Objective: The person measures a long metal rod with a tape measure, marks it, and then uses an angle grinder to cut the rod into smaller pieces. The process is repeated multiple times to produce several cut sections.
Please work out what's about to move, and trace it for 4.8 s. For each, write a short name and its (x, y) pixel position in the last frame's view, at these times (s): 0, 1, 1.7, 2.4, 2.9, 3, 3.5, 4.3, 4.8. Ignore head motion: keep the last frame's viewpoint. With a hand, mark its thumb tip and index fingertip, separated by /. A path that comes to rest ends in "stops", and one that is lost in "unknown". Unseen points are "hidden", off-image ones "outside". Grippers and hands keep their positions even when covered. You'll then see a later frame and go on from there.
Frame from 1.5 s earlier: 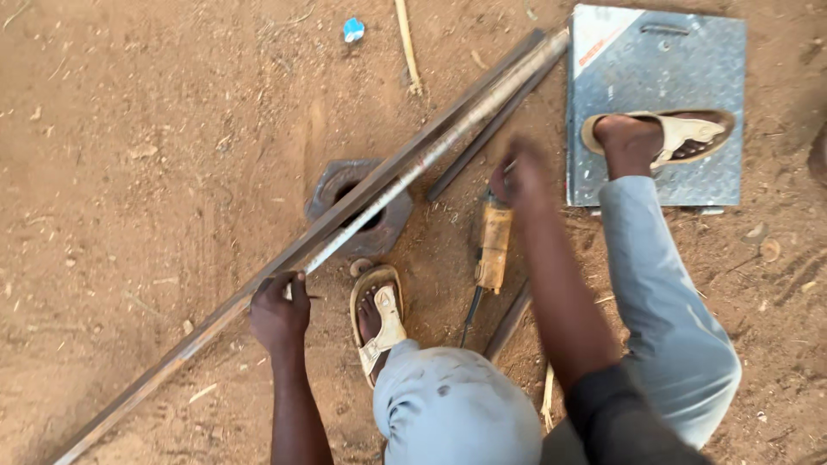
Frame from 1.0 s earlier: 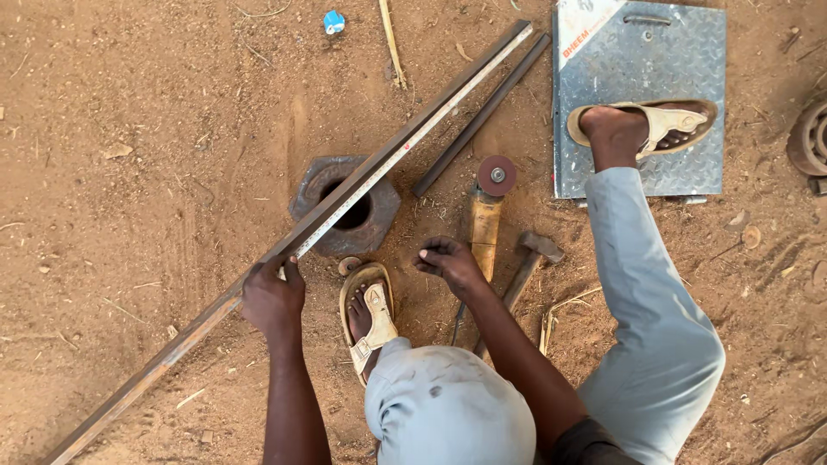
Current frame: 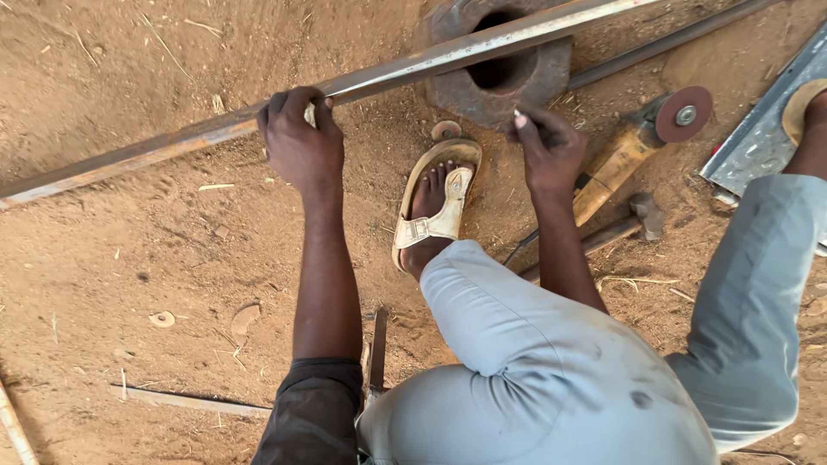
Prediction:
long rusty metal rod: (355, 83) (356, 89) (359, 86) (329, 91) (329, 91) (329, 91) (338, 88) (360, 102) (360, 102)
white tape measure: (311, 114) (312, 105) (315, 110) (326, 192) (284, 258) (277, 260) (280, 238) stops
yellow angle grinder: (625, 158) (625, 158) (625, 158) (628, 150) (623, 151) (628, 157) (653, 202) (633, 171) (622, 173)
small white chalk piece: (518, 116) (485, 53) (491, 103) (524, 175) stops
left hand: (319, 101)/(314, 96) (320, 86)/(314, 88) (320, 95)/(319, 94) (349, 193)/(343, 188) (311, 254)/(292, 229) (308, 254)/(278, 225) (259, 129)/(245, 95) (534, 250)/(540, 183) (522, 249)/(545, 197)
right hand: (520, 117)/(519, 107) (486, 56)/(489, 61) (493, 111)/(492, 104) (589, 163)/(633, 169) (596, 154)/(626, 154) (598, 159)/(624, 156) (623, 213)/(623, 195) (625, 174)/(623, 140) (629, 174)/(610, 145)

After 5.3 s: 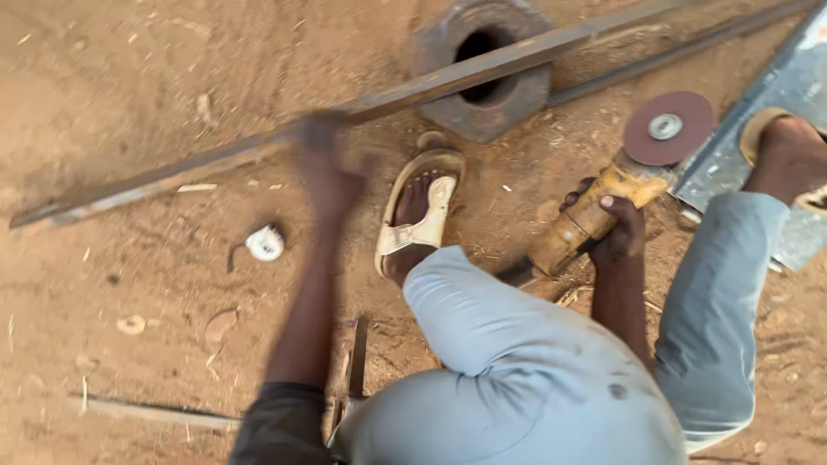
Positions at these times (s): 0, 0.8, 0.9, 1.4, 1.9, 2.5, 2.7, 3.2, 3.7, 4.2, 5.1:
yellow angle grinder: (612, 196) (638, 158) (643, 139) (637, 116) (637, 116) (638, 119) (639, 118) (637, 121) (634, 127) (634, 120) (638, 111)
left hand: (384, 155)/(366, 127) (322, 133)/(282, 135) (320, 133)/(280, 133) (312, 131)/(275, 124) (315, 132)/(276, 127) (315, 134)/(277, 130) (315, 133)/(278, 128) stops
right hand: (607, 202)/(599, 173) (625, 170)/(624, 143) (625, 152)/(630, 128) (616, 125)/(624, 104) (614, 128)/(624, 108) (617, 129)/(627, 107) (617, 129)/(626, 107) (617, 131)/(621, 111) (613, 135)/(623, 117) (615, 128)/(619, 107) (618, 118)/(625, 97)

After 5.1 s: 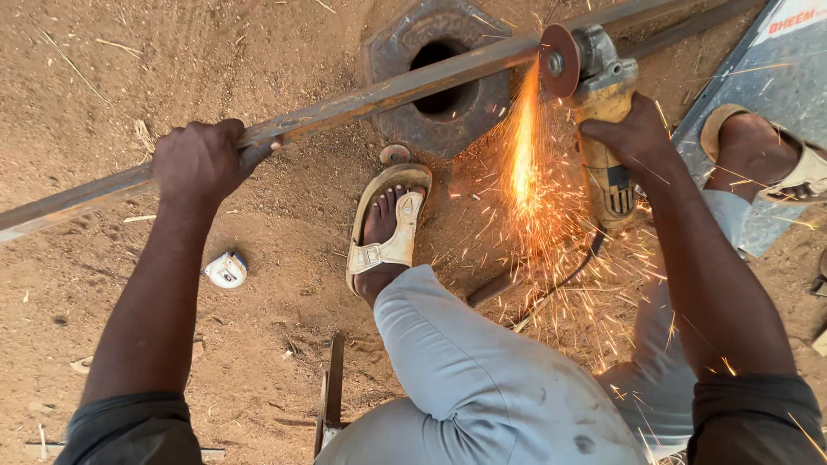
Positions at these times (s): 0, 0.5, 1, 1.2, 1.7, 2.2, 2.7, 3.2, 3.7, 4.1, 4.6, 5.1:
long rusty metal rod: (313, 116) (318, 114) (324, 106) (342, 108) (346, 97) (349, 97) (351, 93) (348, 97) (346, 89) stops
yellow angle grinder: (603, 119) (596, 130) (614, 212) (622, 216) (597, 131) (599, 117) (593, 116) (583, 113) (588, 108) (590, 121) (587, 116) (588, 128)
left hand: (275, 150)/(233, 148) (280, 142)/(233, 147) (438, 88)/(436, 42) (443, 82)/(446, 54) (431, 86)/(438, 44) (432, 88)/(440, 59) (428, 85)/(435, 55) (444, 86)/(439, 57) (442, 82)/(440, 52) (443, 84)/(440, 61) stops
right hand: (584, 127)/(590, 104) (578, 137)/(580, 121) (600, 224)/(598, 198) (606, 224)/(605, 197) (578, 141)/(582, 119) (578, 124)/(585, 101) (573, 121)/(579, 102) (565, 118)/(569, 107) (566, 120)/(573, 101) (568, 129)/(567, 118) (564, 128)/(567, 112) (566, 139)/(567, 120)

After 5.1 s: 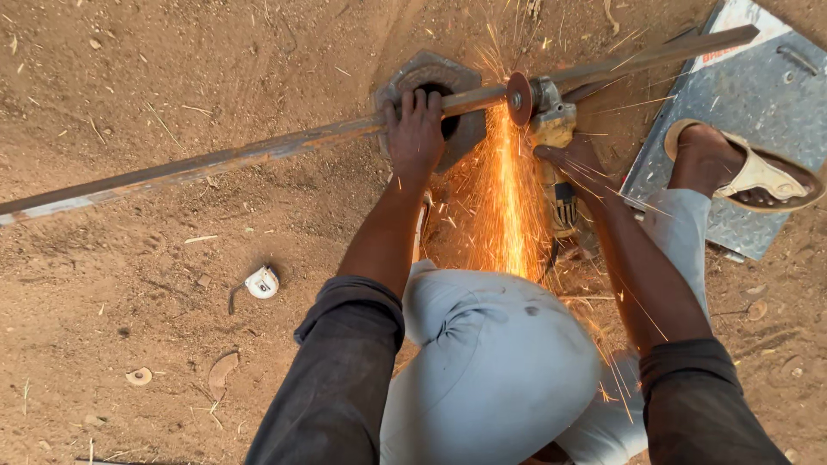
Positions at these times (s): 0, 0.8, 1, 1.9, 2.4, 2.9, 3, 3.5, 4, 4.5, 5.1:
right hand: (537, 149)/(537, 135) (539, 157)/(541, 148) (539, 143)/(539, 132) (540, 152)/(541, 137) (538, 150)/(542, 137) (540, 158)/(543, 149) (540, 158)/(542, 150) (539, 162)/(543, 153) (545, 146)/(548, 137) stops

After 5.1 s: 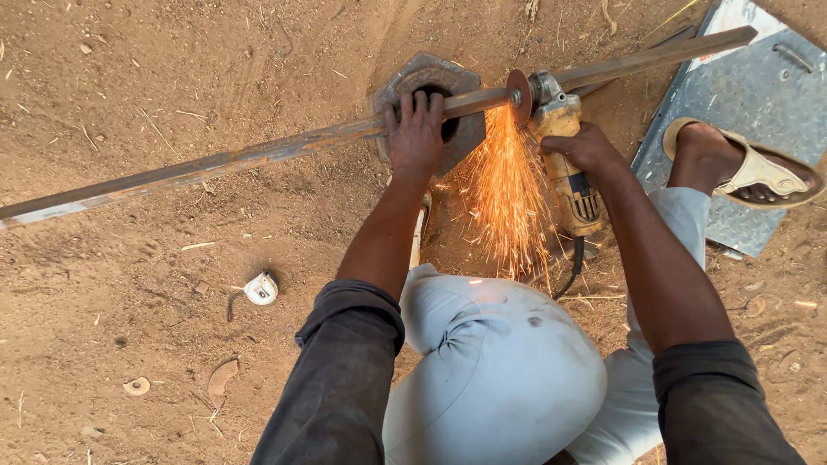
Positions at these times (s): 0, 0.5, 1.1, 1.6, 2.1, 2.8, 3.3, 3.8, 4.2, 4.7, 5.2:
yellow angle grinder: (560, 136) (566, 126) (563, 128) (564, 127) (558, 122) (562, 193) (578, 170) (560, 163) (558, 163) (559, 163) (561, 152)
right hand: (546, 143)/(547, 141) (549, 132)/(551, 135) (547, 134)/(548, 133) (548, 133)/(546, 133) (543, 130)/(548, 133) (551, 199)/(545, 191) (563, 177)/(566, 163) (543, 169)/(547, 157) (543, 167)/(548, 156) (543, 167)/(546, 165) (547, 158)/(546, 150)

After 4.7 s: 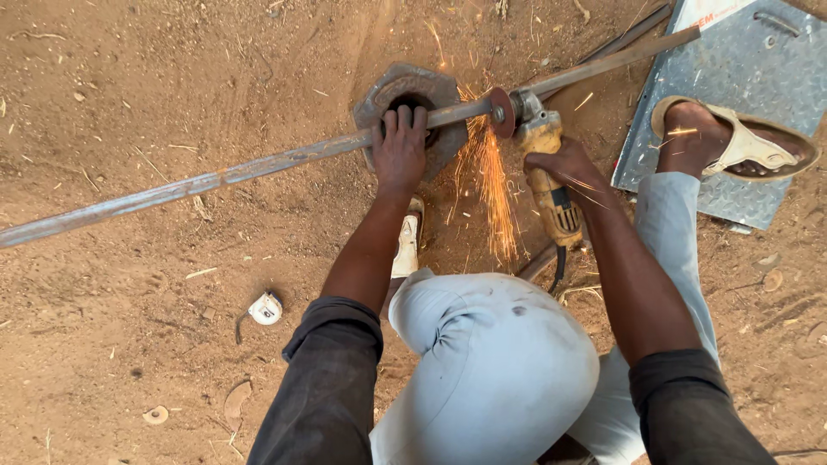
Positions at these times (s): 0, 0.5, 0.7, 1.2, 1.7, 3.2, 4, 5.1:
long rusty metal rod: (341, 145) (342, 142) (327, 147) (262, 178) (274, 175) (274, 175) (379, 142) (344, 160)
white tape measure: (265, 309) (265, 309) (265, 309) (265, 309) (265, 309) (265, 309) (265, 309) (306, 284)
yellow angle grinder: (544, 155) (545, 144) (546, 143) (557, 188) (546, 213) (545, 183) (542, 176) (538, 177)
left hand: (420, 129)/(418, 113) (417, 130)/(417, 116) (418, 130)/(419, 113) (420, 122)/(415, 101) (477, 209)/(473, 180) (302, 205)/(266, 177) (335, 185)/(317, 145) (298, 280)/(303, 269)
right hand: (529, 161)/(532, 159) (530, 152)/(530, 144) (530, 151)/(533, 149) (547, 191)/(544, 184) (544, 207)/(528, 196) (524, 186)/(540, 180) (521, 186)/(547, 177) (465, 215)/(467, 211)

